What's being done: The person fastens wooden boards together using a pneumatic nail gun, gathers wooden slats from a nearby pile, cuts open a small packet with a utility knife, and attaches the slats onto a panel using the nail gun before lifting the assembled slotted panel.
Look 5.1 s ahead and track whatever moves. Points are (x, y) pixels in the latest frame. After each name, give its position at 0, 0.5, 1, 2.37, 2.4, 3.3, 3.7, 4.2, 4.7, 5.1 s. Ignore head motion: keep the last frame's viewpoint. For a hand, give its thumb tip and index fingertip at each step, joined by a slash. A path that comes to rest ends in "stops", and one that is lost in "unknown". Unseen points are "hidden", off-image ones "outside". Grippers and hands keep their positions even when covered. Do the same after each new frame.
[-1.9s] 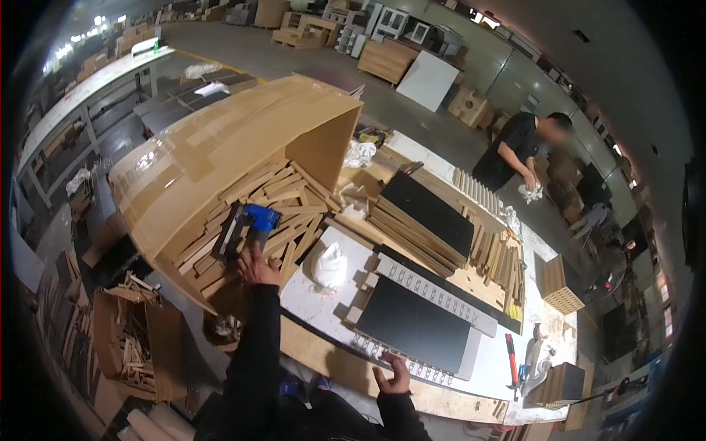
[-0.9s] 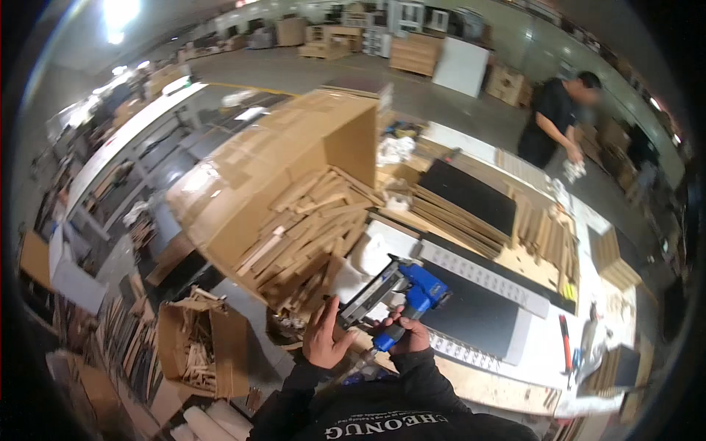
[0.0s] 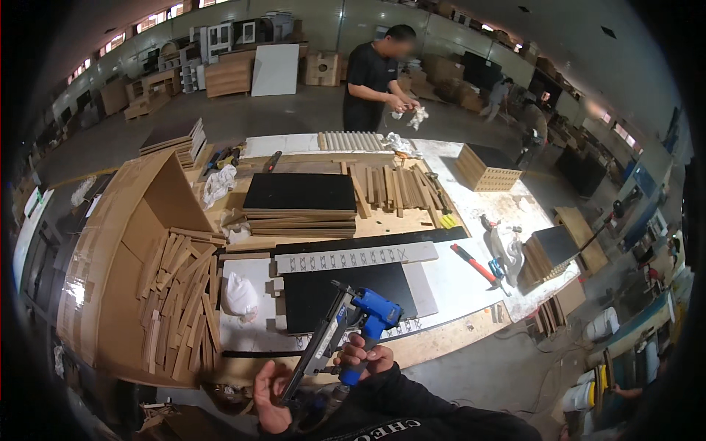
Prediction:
blue pneumatic nail gun: (353, 325) (336, 323) (265, 281) (277, 279) (277, 279) (287, 279) (291, 277) (303, 273) (314, 271) (322, 267)
left hand: (275, 398)/(277, 364) (353, 350)/(335, 334) (271, 289)/(263, 291) (284, 283)/(278, 287) (283, 283)/(277, 287) (293, 284)/(287, 282) (298, 281)/(289, 285) (308, 278)/(300, 281) (321, 276)/(313, 279) (329, 274)/(321, 276)
right hand: (374, 358)/(364, 345) (347, 370)/(330, 351) (408, 296)/(408, 289) (409, 299)/(407, 294) stops

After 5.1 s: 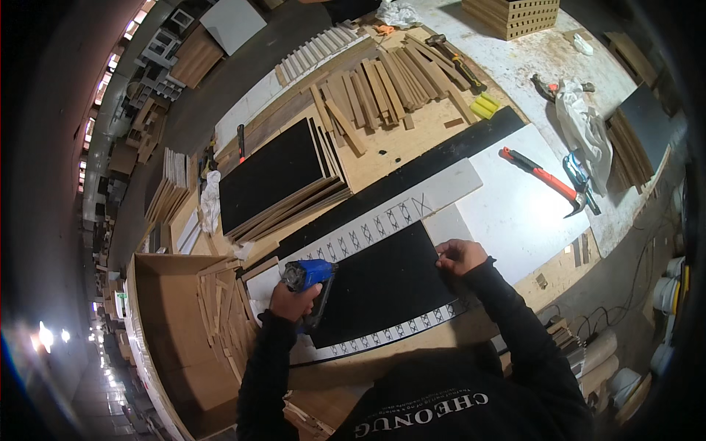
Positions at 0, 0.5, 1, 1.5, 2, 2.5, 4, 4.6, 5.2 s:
blue pneumatic nail gun: (309, 281) (307, 282) (297, 305) (325, 276) (324, 271) (315, 272) (345, 259) (338, 262) (333, 279)
left hand: (319, 287)/(314, 290) (316, 288)/(311, 288) (306, 312)/(306, 312) (332, 285)/(327, 281) (330, 280)/(328, 276) (321, 279)/(318, 277) (352, 270)/(349, 266) (346, 271)/(344, 268) (345, 289)/(340, 285)

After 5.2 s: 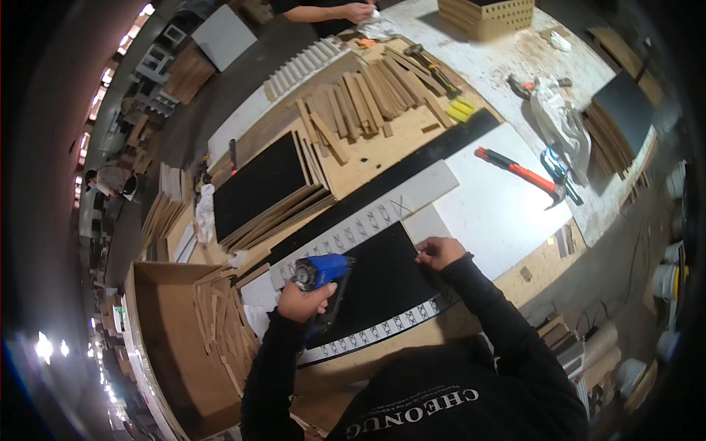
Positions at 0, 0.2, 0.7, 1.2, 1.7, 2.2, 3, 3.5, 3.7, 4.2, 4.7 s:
blue pneumatic nail gun: (325, 278) (343, 270) (397, 281) (366, 335) (341, 396) (345, 412) (302, 412) (277, 401) (284, 403) (381, 380) (554, 342)
left hand: (336, 287)/(332, 284) (357, 277)/(353, 280) (368, 316)/(348, 291) (364, 375)/(325, 355) (334, 429)/(306, 423) outside (383, 418)/(371, 412) (393, 427)/(388, 424) (392, 426)/(388, 422) (413, 393)/(408, 388) (435, 342)/(435, 335)
right hand: (425, 255)/(424, 248) (420, 272)/(423, 258) (399, 340)/(394, 313) (383, 344)/(375, 339) (358, 393)/(366, 400) (370, 402)/(372, 405) (313, 418)/(307, 413) (287, 408)/(286, 399) (295, 409)/(292, 402) (395, 386)/(389, 370) (553, 351)/(558, 346)

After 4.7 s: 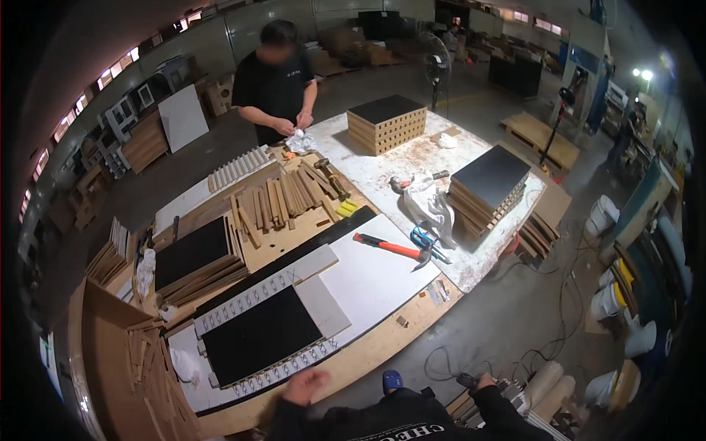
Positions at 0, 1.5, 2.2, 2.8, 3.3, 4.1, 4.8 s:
blue pneumatic nail gun: (468, 381) (506, 326) (480, 343) (472, 340) (477, 340) (475, 343) (468, 342)
strip of brown nails: hidden (386, 249) (449, 313) (473, 326) (482, 323) (483, 324) hidden
left hand: (325, 379)/(327, 376) (379, 251)/(380, 248) (444, 317)/(443, 303) (467, 329)/(463, 329) (477, 327)/(473, 327) (474, 332)/(485, 319) (442, 363)/(434, 315)
right hand: (469, 390)/(474, 384) (519, 336)/(508, 337) (495, 351)/(483, 351) (482, 350)/(470, 341) (486, 350)/(471, 338) (482, 354)/(471, 345) (485, 348)/(474, 357)

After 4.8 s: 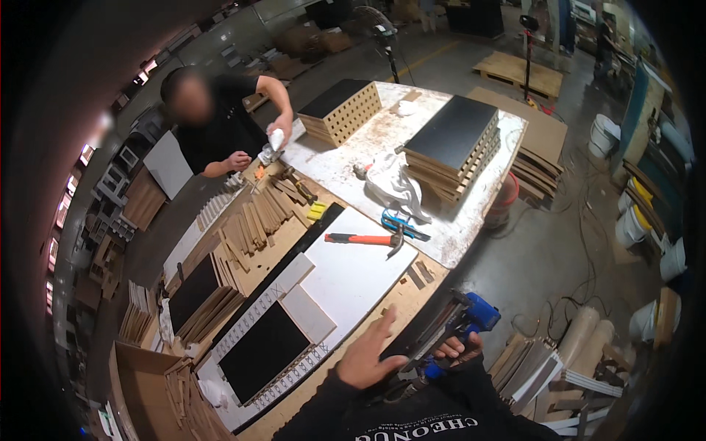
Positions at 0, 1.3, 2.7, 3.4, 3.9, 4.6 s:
blue pneumatic nail gun: (452, 329) (357, 318) (241, 355) (195, 297) (217, 299) (231, 315)
beige air hose: hidden hidden hidden (344, 370) (360, 382) (364, 391)
left hand: (410, 362)/(393, 311) (334, 371)/(334, 355) (248, 367)/(248, 357) (194, 307)/(207, 296) (174, 322)/(176, 309) (199, 306)/(221, 307)
right hand: (474, 332)/(462, 345) (361, 328)/(365, 335) (266, 405)/(251, 357) (441, 369)/(442, 364) (452, 375)/(449, 370) (454, 367)/(457, 361)

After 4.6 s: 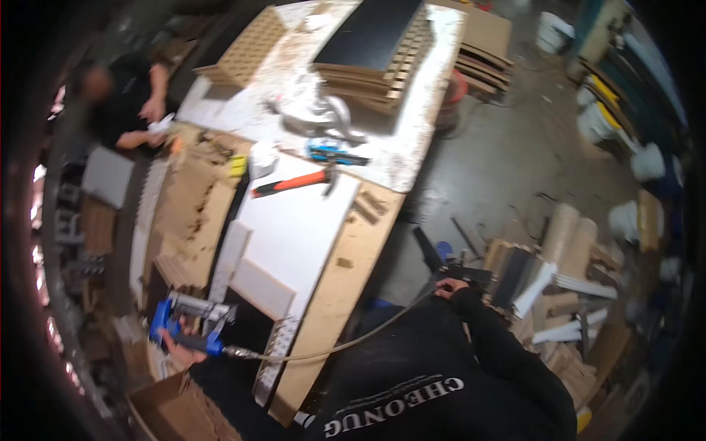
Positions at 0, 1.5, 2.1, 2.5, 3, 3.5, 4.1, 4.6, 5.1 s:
beige air hose: (353, 343) (422, 285) stops
pair of black doweled slats: hidden (442, 241) (401, 256) (425, 226) (512, 261) (513, 278) stops
black doweled slat: hidden hidden (431, 277) (454, 267) stops
gray wood-grain doweled slat: hidden (459, 241) (459, 241) (459, 241) (459, 241) (459, 241) (459, 241) (455, 245) (449, 253)
bunch of dark doweled slats: hidden (462, 245) (462, 245) (462, 245) (462, 245) (462, 245) (468, 267) (458, 270) (456, 273)
left hand: (159, 331)/(178, 321) (439, 265)/(436, 268) (408, 266)/(403, 271) (431, 227)/(428, 227) (509, 285)/(496, 273) (488, 306)/(488, 297) (445, 268)/(448, 259) (453, 240)/(458, 233) (440, 260)/(442, 258)
right hand: (437, 294)/(438, 286) (456, 276)/(461, 271) (436, 278)/(437, 273) (464, 260)/(469, 258) (531, 278)/(539, 281) (516, 277)/(526, 274) (461, 291)/(471, 286) (450, 290)/(463, 289) (449, 292)/(458, 289)

